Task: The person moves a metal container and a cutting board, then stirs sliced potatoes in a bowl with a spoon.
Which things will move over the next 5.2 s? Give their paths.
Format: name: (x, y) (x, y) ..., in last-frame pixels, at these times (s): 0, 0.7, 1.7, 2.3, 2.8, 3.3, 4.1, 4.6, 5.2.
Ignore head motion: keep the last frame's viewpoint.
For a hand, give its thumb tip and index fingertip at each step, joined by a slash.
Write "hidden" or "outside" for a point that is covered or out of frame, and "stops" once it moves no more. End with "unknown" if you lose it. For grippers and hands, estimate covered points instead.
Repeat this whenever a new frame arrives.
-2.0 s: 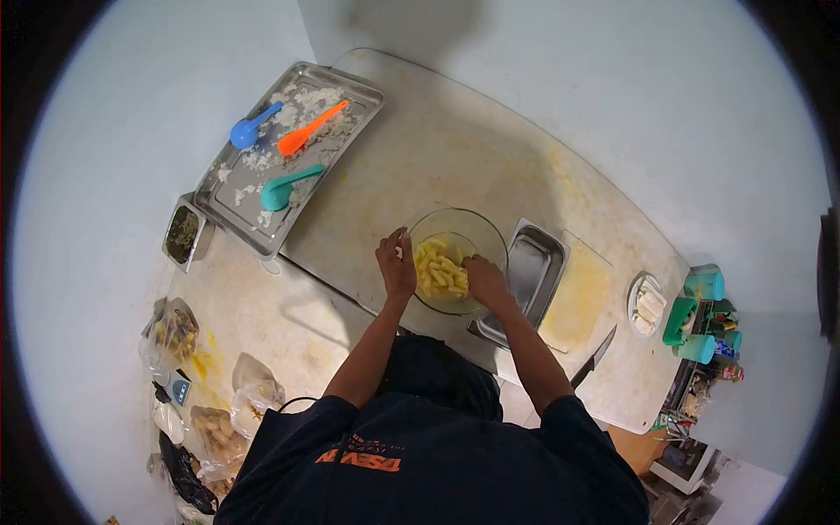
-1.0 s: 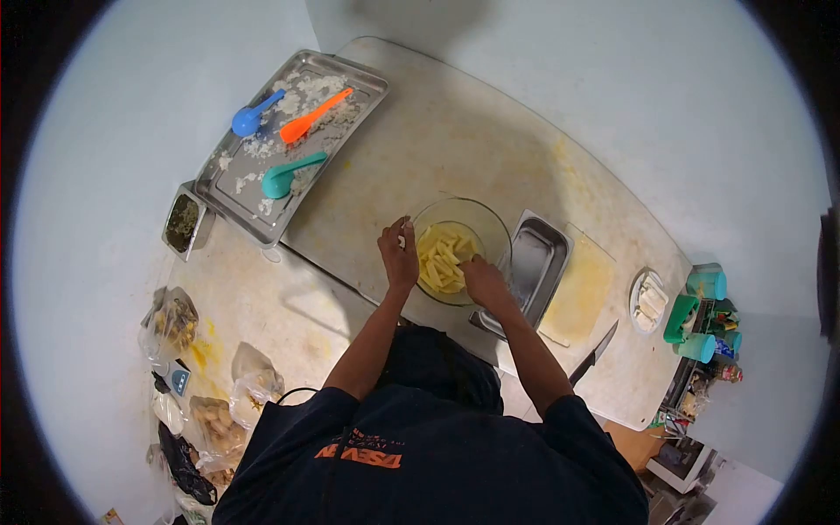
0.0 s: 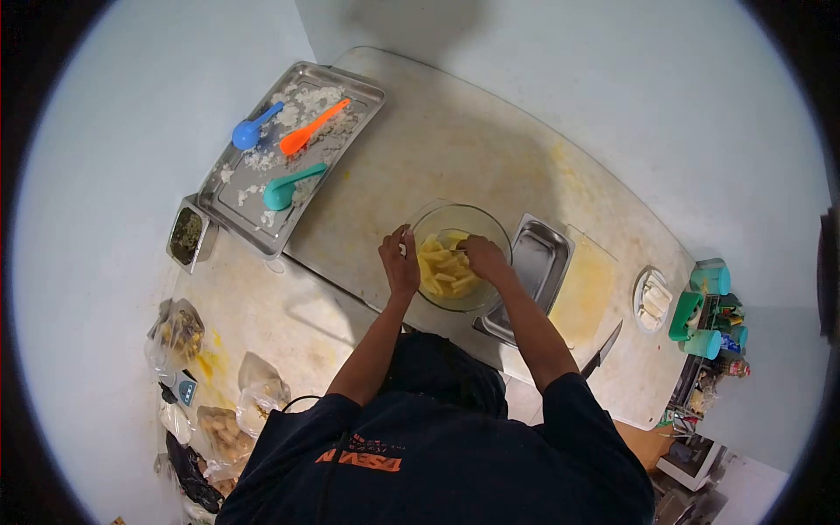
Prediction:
metal spoon: (458, 248) (460, 282) (460, 266) (464, 228) (462, 258) (463, 254) (461, 264) (482, 243) (461, 269)
right hand: (473, 257)/(460, 248) (480, 287)/(476, 282) (474, 279)/(466, 271) (481, 243)/(481, 235) (474, 264)/(466, 256) (493, 260)/(483, 252) (475, 275)/(469, 268) (493, 264)/(492, 257) (475, 282)/(469, 274)

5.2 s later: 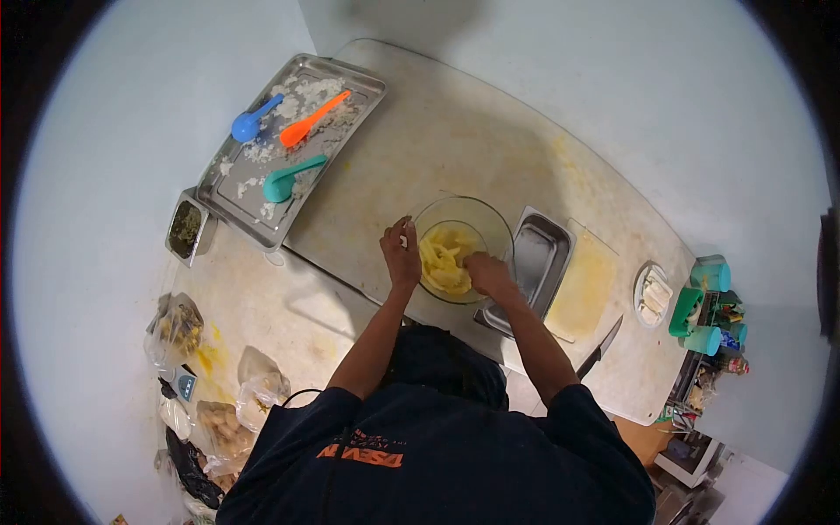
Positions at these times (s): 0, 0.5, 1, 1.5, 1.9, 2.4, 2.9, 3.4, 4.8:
metal spoon: (462, 261) (457, 252) (466, 239) (461, 267) (480, 230) (465, 264) (483, 231) (463, 273) (474, 243)
sliced potatoes: (445, 260) (449, 258) (447, 259) (451, 255) (451, 257) (448, 260) (451, 258) (448, 256) (460, 251)
right hand: (476, 275)/(470, 267) (489, 259)/(475, 247) (475, 247)/(471, 238) (493, 267)/(477, 261) (491, 249)/(491, 243) (485, 271)/(472, 266) (496, 246)/(493, 240) (473, 281)/(472, 279) (484, 258)/(485, 255)

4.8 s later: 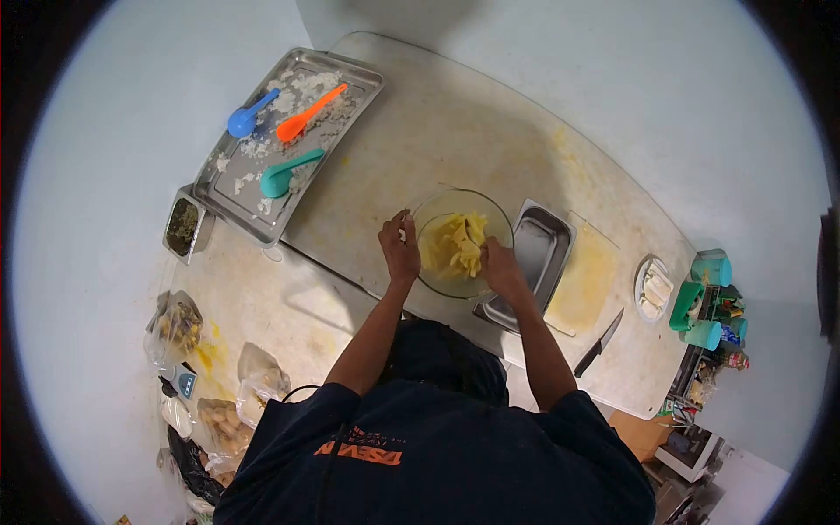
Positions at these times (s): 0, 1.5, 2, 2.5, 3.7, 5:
metal spoon: (474, 236) (460, 268) (460, 242) (476, 274) (472, 275) (477, 269)
right hand: (483, 252)/(485, 248) (475, 272)/(477, 271) (461, 250)/(466, 246) (490, 269)/(490, 264) (482, 270)/(485, 267) (487, 260)/(490, 260)

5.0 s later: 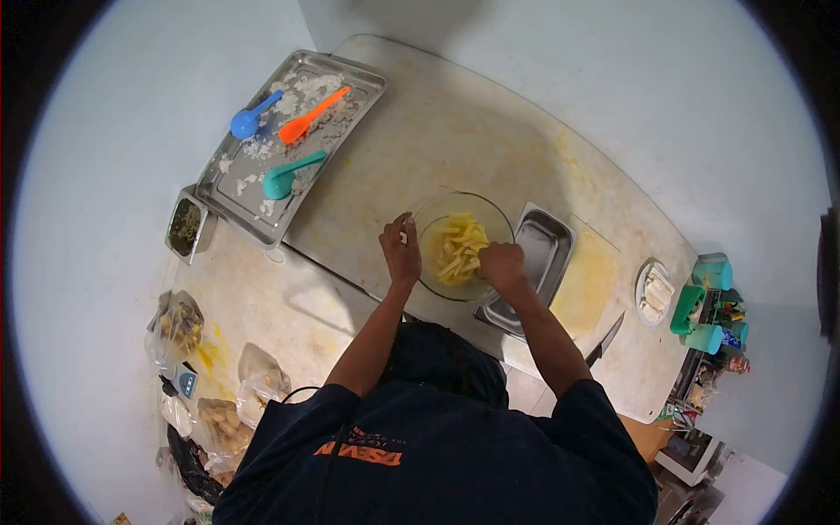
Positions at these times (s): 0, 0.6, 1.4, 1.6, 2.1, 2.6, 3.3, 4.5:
metal spoon: (478, 272) (461, 242) (443, 260) (454, 245) (469, 274) (450, 248) (468, 260) (478, 249)
right hand: (488, 263)/(490, 263) (462, 247)/(468, 246) (446, 263)/(451, 260) (453, 251)/(459, 250) (489, 274)/(491, 273) (454, 256)/(457, 251) (485, 268)/(489, 266) (485, 256)/(490, 255)

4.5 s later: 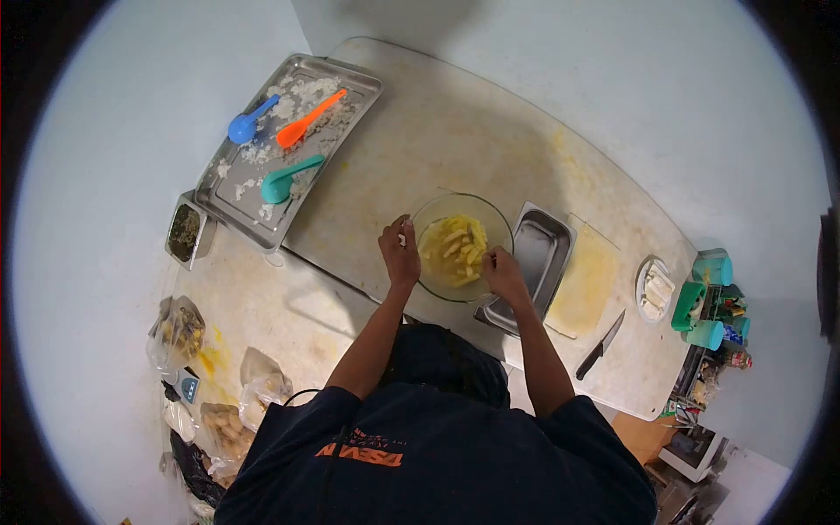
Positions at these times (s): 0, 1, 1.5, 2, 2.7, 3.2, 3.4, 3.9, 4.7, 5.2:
metal spoon: (476, 249) (459, 244) (472, 278) (449, 248) (475, 281) (450, 244) (462, 241) (469, 278) (465, 246) (461, 272)
right hand: (484, 256)/(489, 256) (461, 249)/(465, 247) (489, 277)/(491, 276) (449, 255)/(454, 254) (489, 278)/(492, 276) (451, 254)/(454, 249) (461, 247)/(467, 245) (484, 283)/(487, 280) (476, 243)/(476, 245) (475, 282)/(477, 283)

